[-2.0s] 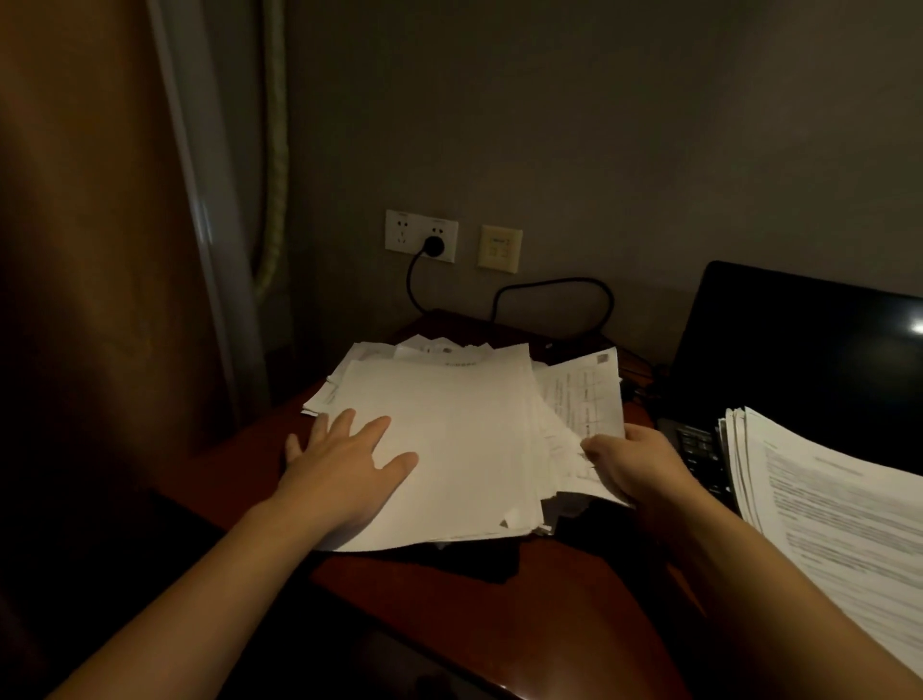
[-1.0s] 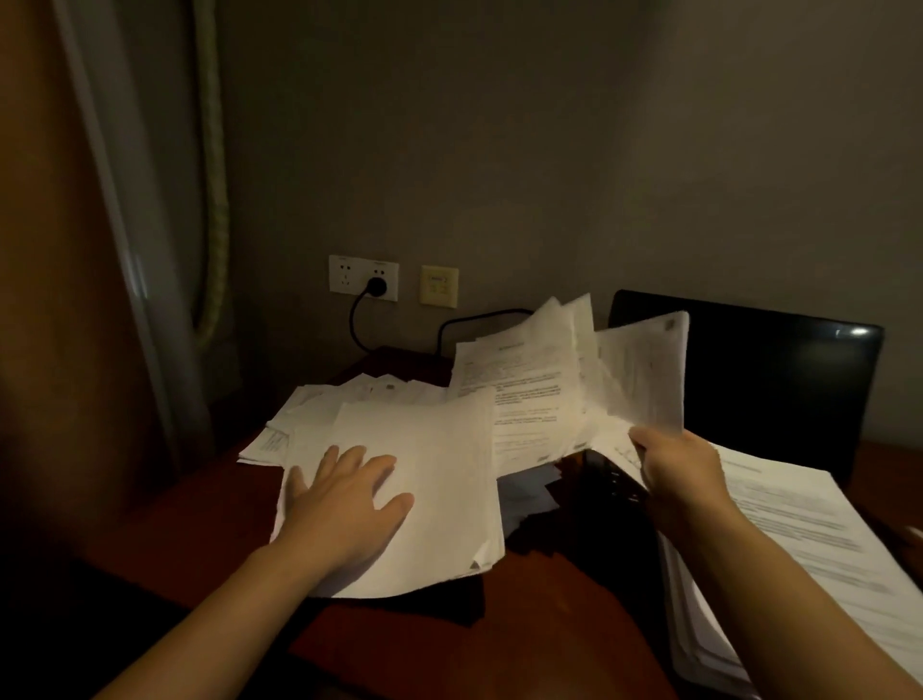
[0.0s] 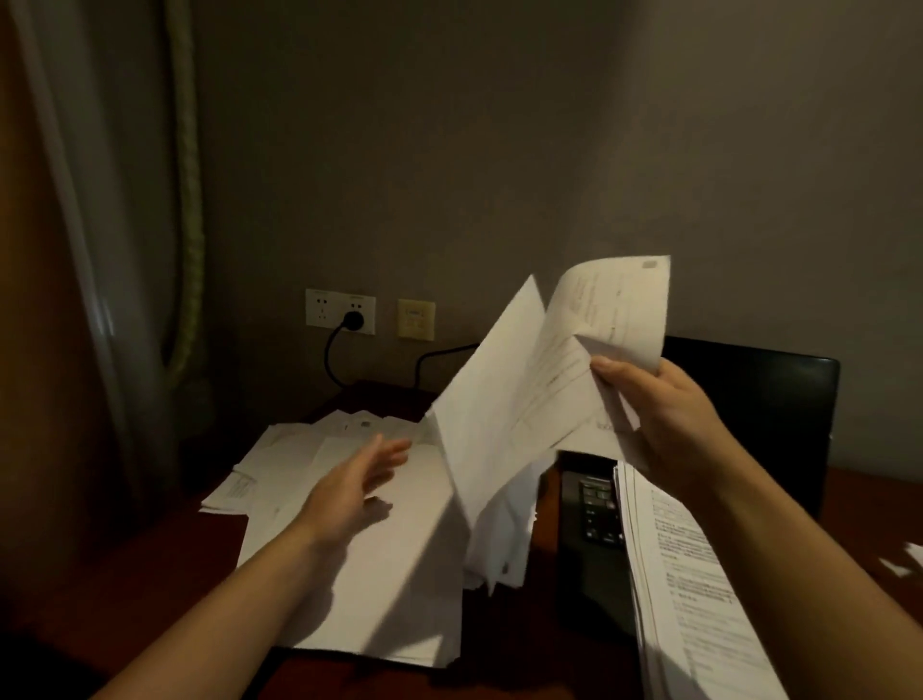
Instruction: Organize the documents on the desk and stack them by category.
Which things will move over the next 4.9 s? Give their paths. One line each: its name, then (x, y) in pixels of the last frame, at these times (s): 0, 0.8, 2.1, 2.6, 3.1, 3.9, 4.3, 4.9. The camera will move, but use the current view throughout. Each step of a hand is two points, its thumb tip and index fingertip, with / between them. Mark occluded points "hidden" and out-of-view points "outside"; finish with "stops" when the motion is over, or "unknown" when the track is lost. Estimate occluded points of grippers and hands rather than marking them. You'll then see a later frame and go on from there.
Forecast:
bundle of printed sheets: (545, 390) (435, 501) (429, 420) (454, 491) (430, 541) (454, 605) (439, 623) (410, 504)
left hand: (380, 435)/(413, 442) (342, 407)/(375, 398) (342, 362)/(361, 369) (356, 466)/(355, 481) (361, 500)/(360, 495) (480, 489)/(477, 452) (454, 516)/(442, 513) (369, 430)/(369, 430)
right hand: (592, 360)/(579, 352) (503, 443)/(497, 426) (502, 423)/(503, 420) (545, 475)/(536, 470) (504, 507)/(499, 504) (476, 511)/(496, 402) (483, 509)/(477, 416) (528, 439)/(545, 417)

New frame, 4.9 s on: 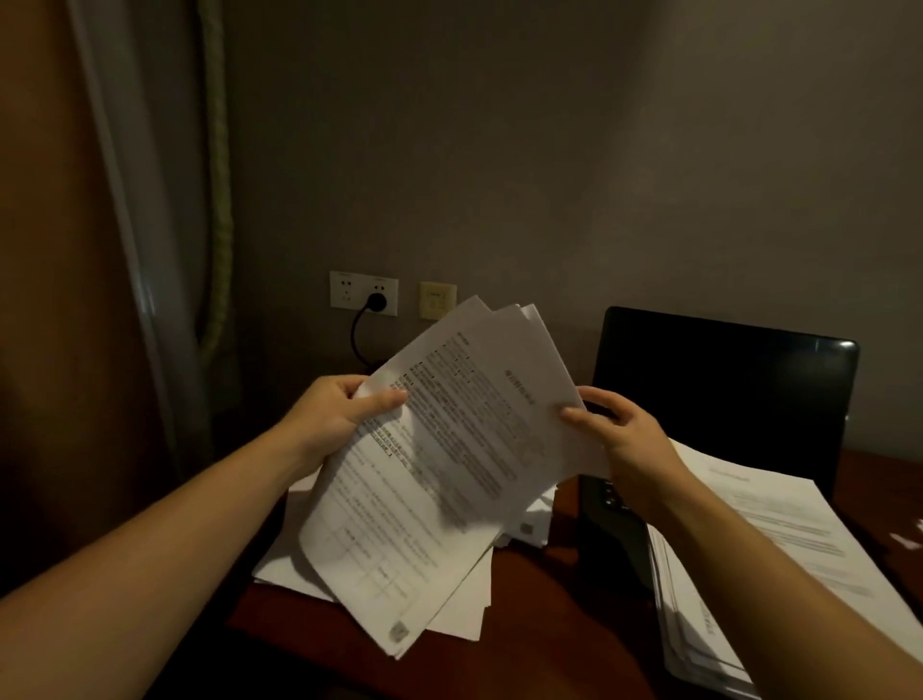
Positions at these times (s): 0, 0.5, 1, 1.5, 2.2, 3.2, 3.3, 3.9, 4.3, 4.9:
bundle of printed sheets: (444, 465) (488, 429) (503, 408) (512, 411) (508, 418) (717, 533) (754, 555) stops
left hand: (406, 398)/(404, 399) (416, 377)/(436, 389) (400, 370)/(419, 379) (392, 350)/(415, 373) (464, 432)/(466, 411) (633, 512)/(616, 438) (661, 527)/(659, 453) (709, 550)/(704, 535) (668, 532)/(656, 500) (422, 511)/(404, 468)
right hand: (555, 408)/(569, 389) (541, 399)/(544, 394) (576, 388)/(574, 385) (605, 382)/(594, 384) (549, 422)/(558, 398) (792, 528)/(785, 502) (838, 551)/(826, 512) (847, 585)/(840, 562) (755, 553)/(737, 521) (520, 493)/(514, 492)

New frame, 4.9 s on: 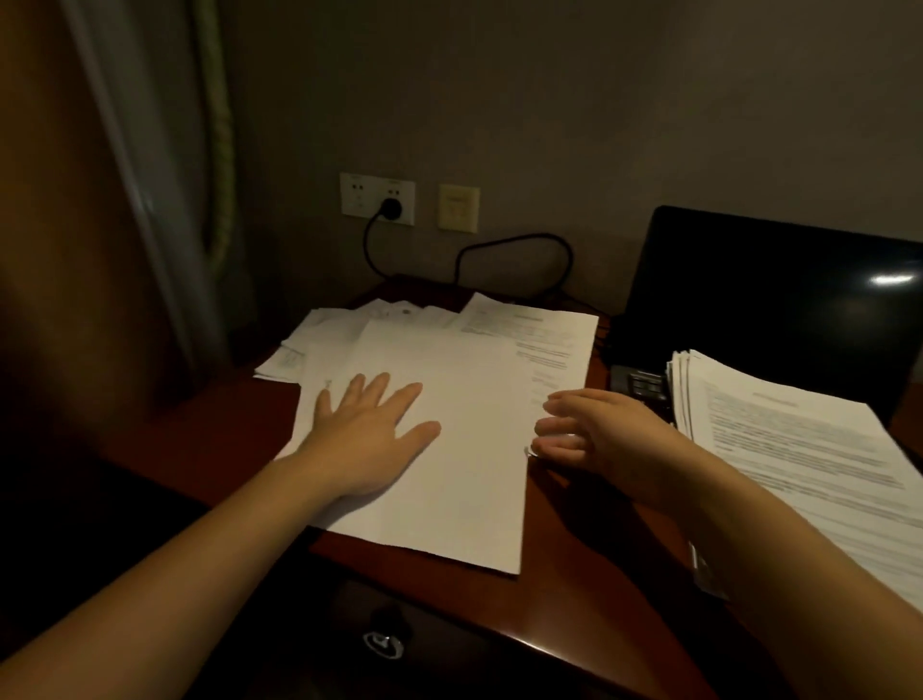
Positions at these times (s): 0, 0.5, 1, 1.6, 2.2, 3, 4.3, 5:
bundle of printed sheets with blank backs: (433, 440) (484, 438) (503, 411) (431, 386) (467, 404) (471, 395) (503, 448) (499, 428)
left hand: (438, 420)/(419, 378) (444, 396)/(446, 373) (404, 353)/(415, 337) (427, 311)/(444, 315) (401, 347)/(409, 326) (359, 325)/(376, 314) (379, 373)/(356, 369) (445, 351)/(444, 351)
right hand: (544, 404)/(538, 404) (535, 412)/(567, 376) (569, 386)/(573, 387) (483, 338)/(435, 339) (529, 382)/(543, 367) (588, 395)/(602, 365) (582, 407)/(570, 405) (569, 393)/(568, 378)

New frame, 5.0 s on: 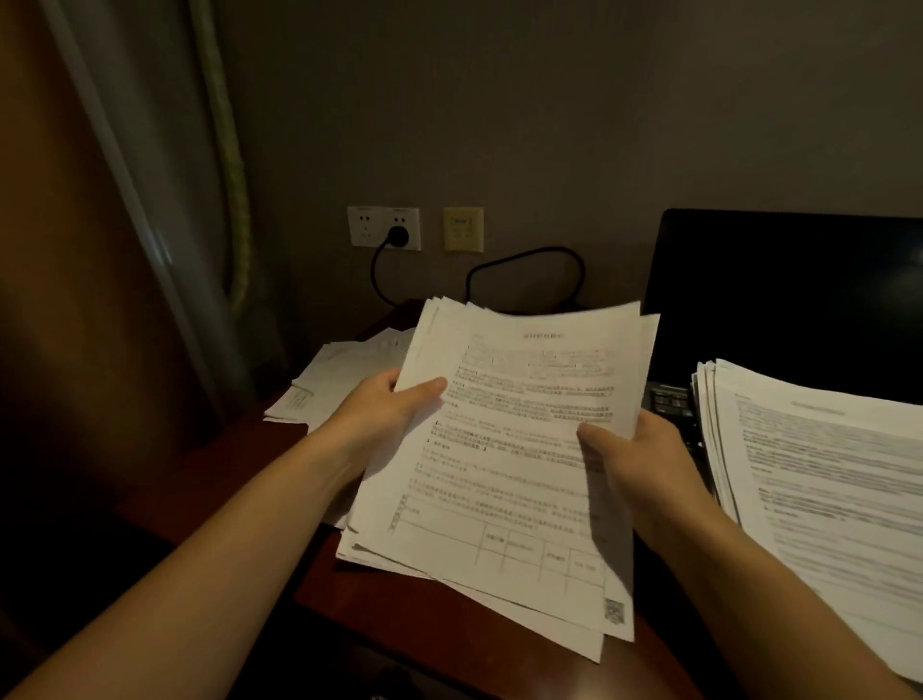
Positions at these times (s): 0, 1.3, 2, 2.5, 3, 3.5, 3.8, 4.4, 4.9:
bundle of printed sheets with blank backs: (508, 462) (531, 337) (800, 481) (836, 496) stops
bundle of printed forms: hidden (459, 482) (459, 482) (459, 482) (459, 482) (459, 482) (459, 482) (436, 451) (459, 456)
left hand: (447, 383)/(446, 382) (462, 392)/(469, 372) (708, 465)/(694, 375) (782, 495)/(783, 463) (790, 487)/(789, 466) (520, 432)/(514, 405) (423, 414)/(407, 378) (421, 397)/(391, 367) (390, 391)/(376, 381)
right hand: (581, 419)/(578, 403) (562, 390)/(553, 364) outside outside outside (665, 419)/(644, 418) (554, 402)/(570, 382) (542, 424)/(595, 378) (552, 421)/(578, 376)

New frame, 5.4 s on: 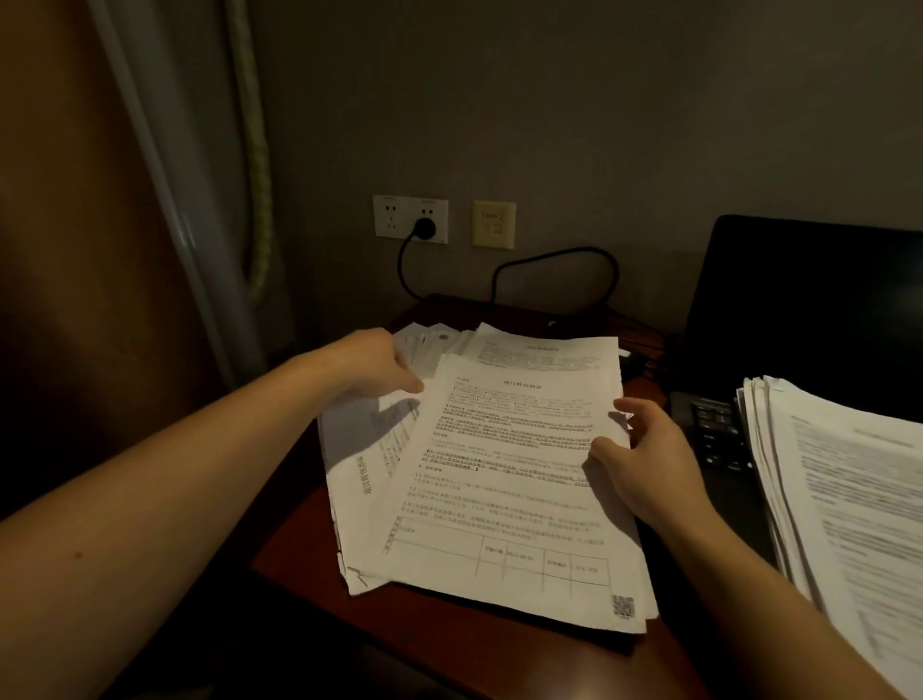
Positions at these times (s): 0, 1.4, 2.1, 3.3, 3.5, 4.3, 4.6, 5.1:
bundle of printed forms: (512, 476) (527, 475) (563, 393) (598, 343) (604, 346) outside (919, 572) (905, 512)
left hand: (423, 388)/(405, 385) (465, 405)/(472, 390) (464, 314)/(496, 330) (504, 319)/(508, 307) (510, 324)/(526, 312) (869, 485)/(892, 411) (863, 516)/(853, 496) (668, 456)/(650, 415)
right hand: (593, 433)/(618, 395) (599, 423)/(606, 392) (686, 357)/(662, 365) (671, 359)/(683, 328) (705, 352)/(706, 327) outside outside (767, 456)/(765, 446)

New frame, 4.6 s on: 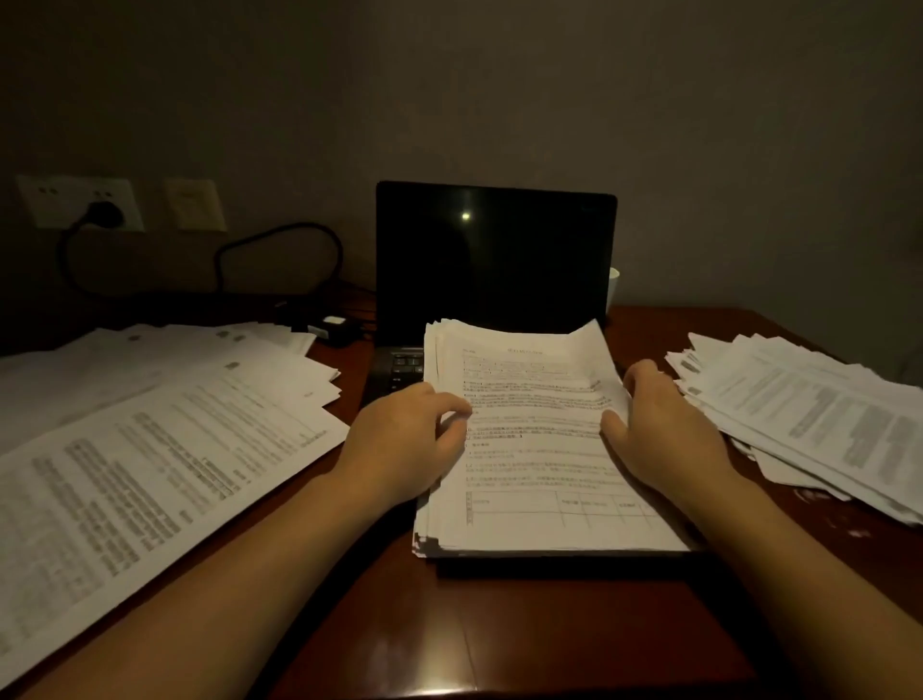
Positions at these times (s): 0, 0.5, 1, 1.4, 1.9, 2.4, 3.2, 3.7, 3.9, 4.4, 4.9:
bundle of printed forms: (537, 440) (529, 399) stops
loose bunch of printed forms: (144, 483) (144, 483) (144, 483) (130, 480) (18, 471) (30, 489) (11, 489) (20, 497) (13, 495) (60, 445) (84, 359)
left hand: (467, 411)/(473, 398) (324, 404)/(322, 371) (153, 437)/(142, 394) (163, 424)/(162, 372) (173, 444)/(180, 402) (190, 514)/(180, 411) (173, 520)/(84, 367) (129, 475)/(49, 359) (120, 456)/(22, 361) outside outside
right hand: (597, 411)/(619, 383) (391, 383)/(398, 375) (262, 409)/(266, 401) (247, 389)/(272, 380) (214, 436)/(218, 433) (218, 464)/(238, 405) (191, 442)/(255, 377) (208, 434)/(248, 393) (231, 387)/(232, 397) (209, 413)/(227, 392) (236, 398)/(268, 373)

